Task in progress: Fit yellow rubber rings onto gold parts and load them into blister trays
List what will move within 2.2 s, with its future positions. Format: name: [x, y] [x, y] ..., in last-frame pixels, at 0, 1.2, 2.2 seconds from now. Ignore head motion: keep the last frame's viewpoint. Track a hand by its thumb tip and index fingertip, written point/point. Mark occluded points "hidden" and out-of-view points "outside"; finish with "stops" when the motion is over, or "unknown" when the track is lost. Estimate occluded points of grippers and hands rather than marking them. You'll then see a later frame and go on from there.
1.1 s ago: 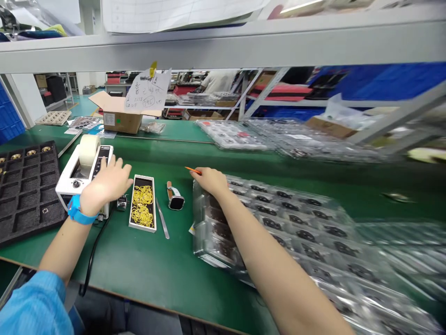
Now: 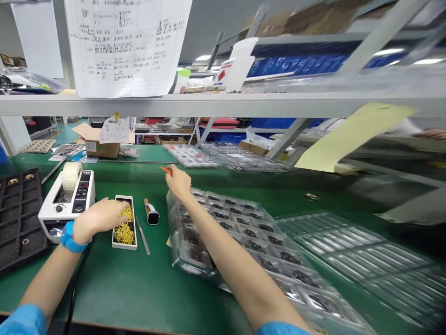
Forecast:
orange stick tool: [167, 170] [155, 167] [146, 169]
left hand: [128, 216]/[131, 209] [123, 191]/[124, 179] [114, 169]/[124, 165]
right hand: [170, 172]/[164, 169] [145, 166]/[140, 177] [148, 164]/[142, 161]

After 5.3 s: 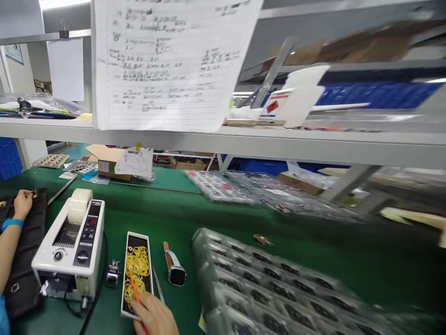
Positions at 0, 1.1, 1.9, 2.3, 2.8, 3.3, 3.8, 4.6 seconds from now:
orange stick tool: hidden [186, 332] outside outside outside outside outside [166, 316]
gold watch case: [33, 194] [141, 286] [137, 286] [136, 283] [141, 290] [136, 288] [139, 302] [145, 309]
left hand: [37, 189]/[36, 191] [141, 283]/[143, 264] [137, 281]/[142, 270] [142, 289]/[138, 267] [148, 308]/[144, 273] [145, 303]/[142, 271] [149, 304]/[142, 289] [148, 322]/[154, 289]

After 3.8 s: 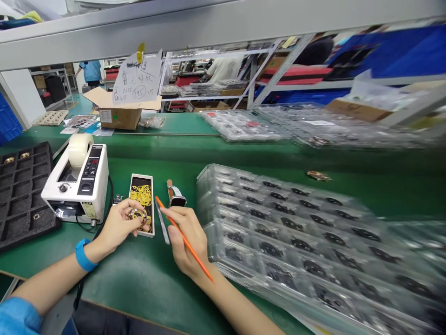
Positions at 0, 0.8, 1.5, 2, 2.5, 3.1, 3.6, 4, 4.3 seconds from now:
orange stick tool: [184, 238] [162, 225] [159, 218] [280, 169] [234, 183] [172, 203] [173, 209] [168, 211] [164, 212]
gold watch case: [139, 218] [144, 222] [127, 199] [132, 205] [136, 207] [144, 210] stops
left hand: [148, 219]/[142, 210] [148, 231]/[153, 210] [132, 206]/[132, 188] [139, 211]/[141, 199] [140, 216]/[140, 199] [149, 219]/[151, 200] [151, 222]/[156, 202] [152, 224]/[154, 205] [151, 219]/[150, 207]
right hand: [172, 224]/[159, 211] [154, 218]/[149, 218] [154, 218]/[153, 224] [285, 176]/[274, 178] unknown

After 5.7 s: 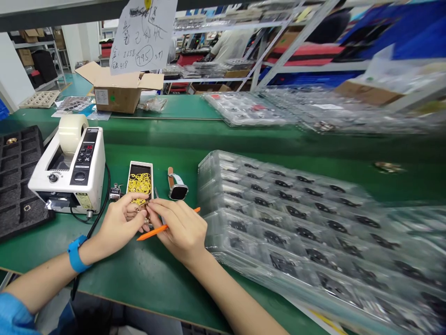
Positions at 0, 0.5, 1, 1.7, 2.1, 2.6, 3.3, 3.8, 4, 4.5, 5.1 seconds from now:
orange stick tool: [167, 225] [166, 229] [174, 230] [164, 215] [168, 216] [165, 219] [178, 228] [169, 212] [165, 210] stops
gold watch case: [145, 213] [142, 213] [142, 210] [136, 206] [139, 208] [143, 210] [146, 203] [142, 203] [142, 204] [140, 211] [142, 210]
piece of clear tape: hidden hidden hidden hidden hidden hidden [57, 208] [103, 207] [129, 207] [132, 214] [135, 218]
left hand: [151, 214]/[150, 201] [144, 214]/[150, 206] [146, 211]/[142, 207] [145, 210]/[140, 210] [150, 206]/[140, 211] [138, 206]/[145, 206] [55, 209]/[59, 216] [87, 202]/[85, 215] [128, 206]/[122, 218] [135, 211]/[129, 220] [134, 211]/[129, 220]
right hand: [152, 209]/[146, 208] [152, 213]/[146, 211] [156, 208]/[156, 206] [147, 206]/[154, 222] [147, 204]/[155, 225] [146, 201]/[147, 217] [148, 212]/[149, 221] [153, 206]/[150, 212] [155, 205]/[154, 213] [151, 208]/[151, 217] [153, 207]/[152, 216]

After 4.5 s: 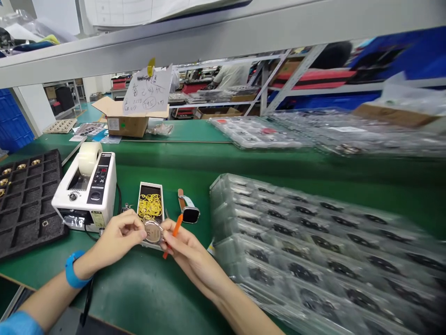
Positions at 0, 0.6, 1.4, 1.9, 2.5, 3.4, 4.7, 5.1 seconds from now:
orange stick tool: [174, 235] [175, 235] [175, 234] [174, 231] [167, 241] [171, 164] [174, 180] [170, 175]
gold watch case: [153, 232] [154, 232] [153, 232] [151, 234] [138, 255] [144, 162] [167, 168] [187, 178]
gold watch case: [36, 162] [36, 162] [36, 162] [36, 162] [36, 162] [36, 163] hidden [145, 249]
left hand: [148, 231]/[142, 240] [147, 231]/[142, 240] [146, 230]/[141, 239] [143, 229]/[137, 236] [158, 249]/[163, 233] [40, 162]/[39, 167] unknown
right hand: [164, 229]/[164, 238] [165, 229]/[165, 238] [165, 228]/[165, 240] [160, 230]/[161, 240] [157, 237]/[152, 238] [159, 167]/[161, 168] [170, 183]/[168, 178] [168, 173]/[168, 169]

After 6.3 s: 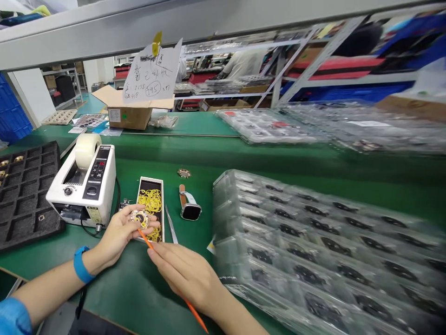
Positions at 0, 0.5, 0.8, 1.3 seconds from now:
orange stick tool: [174, 282] [187, 267] [173, 269] [205, 271]
gold watch case: [139, 219] [151, 228] [146, 227] [143, 233]
left hand: [146, 220]/[146, 209] [158, 237]/[157, 217] [155, 238]/[155, 218] [157, 234]/[151, 229]
right hand: [161, 259]/[146, 255] [165, 243]/[156, 241] [163, 250]/[149, 245] [186, 246]/[166, 238]

